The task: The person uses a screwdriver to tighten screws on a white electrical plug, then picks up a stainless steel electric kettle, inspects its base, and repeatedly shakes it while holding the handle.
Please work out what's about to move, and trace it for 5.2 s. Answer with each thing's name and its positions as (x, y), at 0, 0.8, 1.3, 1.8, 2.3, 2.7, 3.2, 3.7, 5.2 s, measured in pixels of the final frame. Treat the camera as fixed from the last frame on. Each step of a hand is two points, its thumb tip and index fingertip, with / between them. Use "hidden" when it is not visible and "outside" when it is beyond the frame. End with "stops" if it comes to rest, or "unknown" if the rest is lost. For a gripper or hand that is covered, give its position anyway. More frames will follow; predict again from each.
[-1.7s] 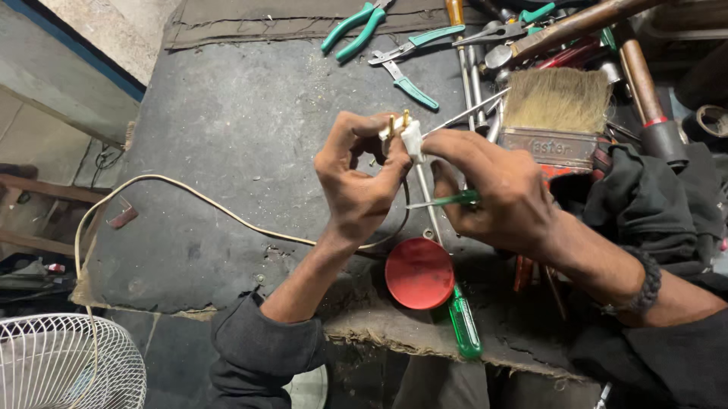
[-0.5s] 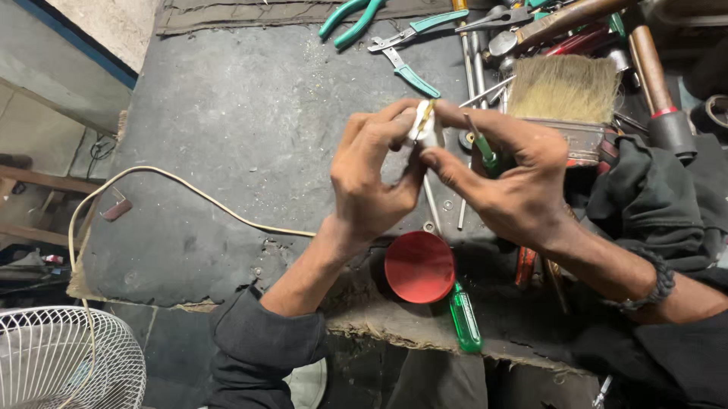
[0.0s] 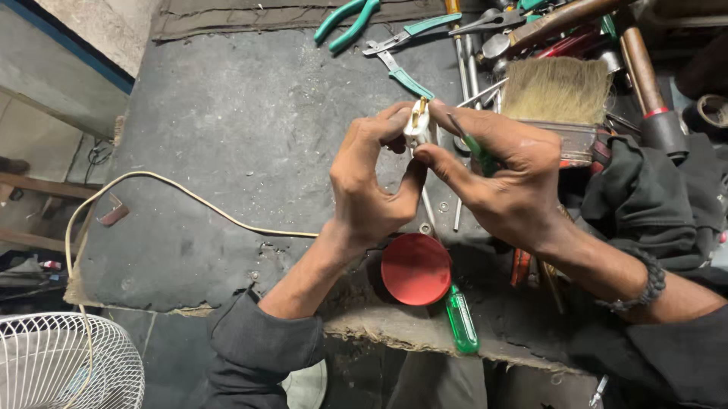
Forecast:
white two-pin plug with cord: (417, 125) (422, 127) (435, 118) (442, 112) (436, 118) (422, 120) (428, 123) (427, 127) (336, 81)
small green screwdriver: (472, 144) (480, 117) (479, 99) (481, 95) (480, 102) (477, 114) (496, 98) (492, 95) (367, 153)
left hand: (422, 154)/(406, 114) (419, 152)/(416, 111) (433, 154)/(409, 95) (427, 151)/(427, 123) (428, 147)/(426, 118) (409, 140)/(413, 116) (415, 142)/(420, 129) (420, 144)/(423, 128) (316, 91)/(340, 89)
right hand: (425, 155)/(438, 105) (434, 138)/(440, 96) (442, 119)/(439, 113) (458, 106)/(444, 122) (442, 120)/(442, 113) (434, 142)/(433, 117) (457, 112)/(448, 110) (456, 108)/(447, 110) (369, 158)/(373, 136)

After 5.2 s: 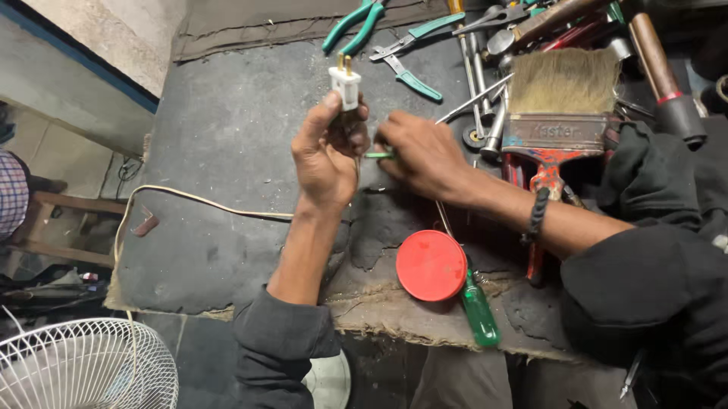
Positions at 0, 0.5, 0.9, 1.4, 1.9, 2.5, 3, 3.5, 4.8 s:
white two-pin plug with cord: (346, 87) (348, 88) (362, 98) (357, 102) (363, 128) (363, 133) (371, 104) (368, 102) (371, 112)
small green screwdriver: (379, 155) (417, 86) (416, 77) (408, 78) (404, 84) (401, 87) (410, 70) (406, 79) (410, 77)
left hand: (326, 98)/(350, 94) (324, 99)/(351, 94) (341, 109)/(365, 106) (336, 111)/(362, 111) (339, 135)/(371, 139) (337, 137)/(367, 143) (348, 106)/(363, 85) (344, 104)/(356, 105) (348, 100)/(367, 106)
right hand: (381, 159)/(385, 138) (385, 100)/(381, 95) (387, 98)/(379, 99) (380, 101)/(375, 102) (381, 129)/(357, 101) (383, 137)/(360, 114) (386, 105)/(377, 85) (380, 106)/(377, 85) (390, 97)/(379, 83)

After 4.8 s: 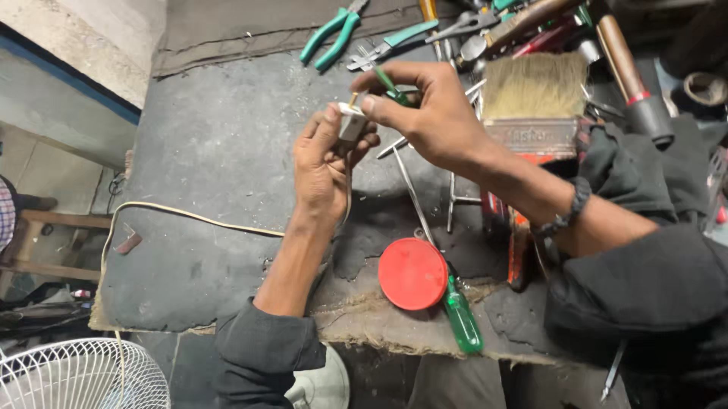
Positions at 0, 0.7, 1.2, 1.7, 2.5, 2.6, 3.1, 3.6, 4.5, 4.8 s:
white two-pin plug with cord: (351, 120) (313, 107) (322, 107) (327, 104) (330, 104) (330, 104) (335, 102) stops
small green screwdriver: (388, 85) (352, 113) (352, 112) (374, 120) (376, 123) (391, 122) (375, 126) (365, 115) (365, 116) (357, 116)
left hand: (329, 109)/(348, 114) (287, 101)/(304, 109) (300, 103)/(311, 114) (305, 101)/(320, 108) (310, 102)/(325, 109) (309, 102)/(325, 108) (313, 99)/(327, 108) (313, 99)/(327, 106) (312, 101)/(327, 110) (315, 102)/(330, 116)
right hand: (369, 105)/(358, 91) (361, 132)/(355, 107) (364, 129)/(358, 108) (356, 129)/(374, 114) (355, 131)/(376, 110) (365, 114)/(376, 111) (357, 128)/(369, 117) (364, 127)/(372, 120) (360, 119)/(361, 126) (385, 145)/(365, 114)

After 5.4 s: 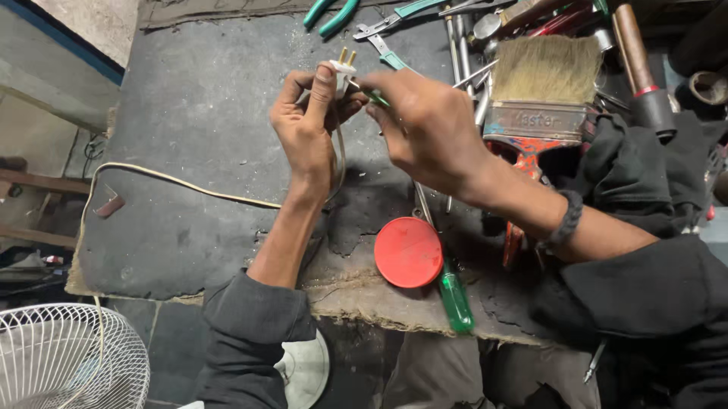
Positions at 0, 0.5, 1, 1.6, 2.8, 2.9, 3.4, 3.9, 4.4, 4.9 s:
white two-pin plug with cord: (341, 77) (343, 81) (338, 78) (345, 81) (362, 102) (367, 104) (367, 106) (369, 109) (369, 104) (379, 93)
small green screwdriver: (377, 99) (372, 98) (386, 114) (371, 98) (404, 56) (405, 55) (398, 62) (390, 70) (399, 67) (402, 68)
left hand: (319, 71)/(331, 87) (323, 74)/(337, 90) (314, 72)/(328, 93) (321, 74)/(336, 90) (347, 92)/(365, 71) (355, 98)/(366, 73) (354, 107)/(360, 77) (358, 115)/(359, 86) (357, 100)/(363, 74) (364, 86)/(373, 74)
right hand: (375, 112)/(371, 84) (372, 93)/(360, 88) (389, 124)/(359, 86) (373, 102)/(361, 89) (389, 80)/(380, 80) (392, 79)/(384, 79) (384, 80)/(380, 80) (380, 83)/(382, 83) (385, 77)/(386, 74) (385, 76)/(388, 59)

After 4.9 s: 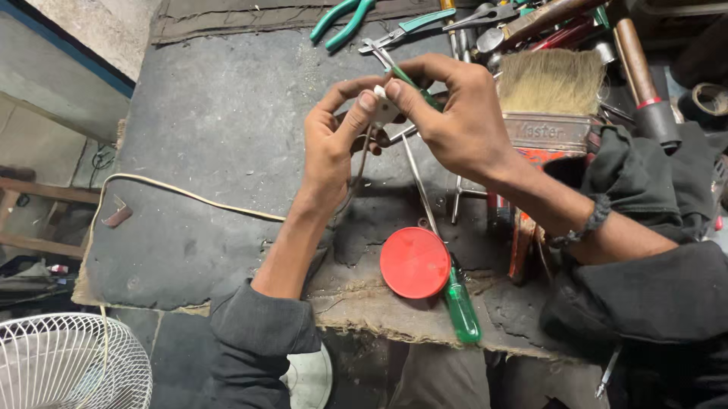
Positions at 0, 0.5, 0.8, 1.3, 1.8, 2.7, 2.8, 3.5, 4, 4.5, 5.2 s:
white two-pin plug with cord: (383, 105) (374, 107) (365, 99) (367, 105) (356, 104) (365, 101) (373, 95) (355, 84) (349, 86) stops
small green screwdriver: (406, 81) (420, 70) (401, 87) (393, 86) (381, 99) (392, 85) (391, 87) (380, 97) (391, 100) (376, 101) (374, 100)
left hand: (369, 98)/(378, 86) (387, 115)/(385, 99) (372, 103)/(376, 91) (376, 115)/(375, 90) (352, 102)/(363, 95) (368, 113)/(369, 86) (377, 105)/(376, 83) (363, 95)/(357, 76) (360, 96)/(351, 77) (359, 101)/(352, 80) (350, 96)/(341, 75)
right hand: (389, 88)/(393, 71) (390, 89)/(391, 94) (390, 95)/(398, 93) (388, 104)/(379, 117) (378, 114)/(382, 110) (382, 103)/(382, 123) (392, 95)/(395, 123) (398, 108)/(392, 95) (389, 114)/(388, 95) (385, 120)/(399, 115) (382, 108)/(383, 102)

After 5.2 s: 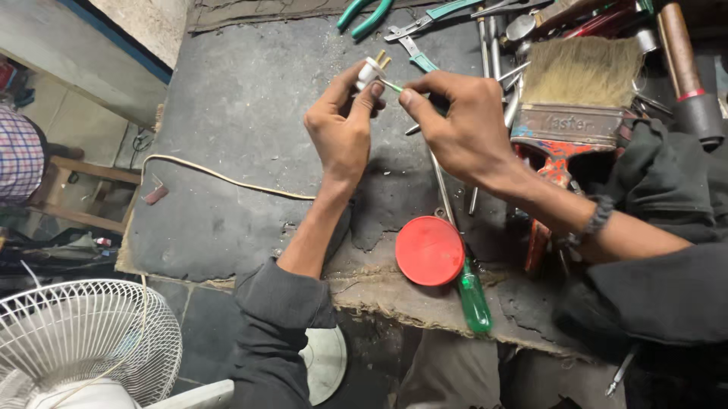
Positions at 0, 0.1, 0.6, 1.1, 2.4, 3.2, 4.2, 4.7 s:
white two-pin plug with cord: (370, 75) (353, 67) (72, 153) hidden hidden hidden hidden hidden
small green screwdriver: (398, 89) (403, 92) (394, 89) (394, 98) (397, 106) (407, 111) (419, 111) (428, 106)
left hand: (374, 85)/(367, 63) (358, 76)/(350, 54) (95, 158)/(60, 156) (132, 327)/(130, 331) (244, 303)/(253, 335) (213, 48)/(243, 39) (219, 42)/(251, 29) (236, 41)/(263, 31)
right hand: (405, 96)/(407, 90) (395, 99)/(399, 86) (395, 100)/(400, 91) (388, 106)/(398, 97) (387, 116)/(404, 115) (408, 124)/(414, 108) (413, 120)/(417, 108) (405, 106)/(420, 104)

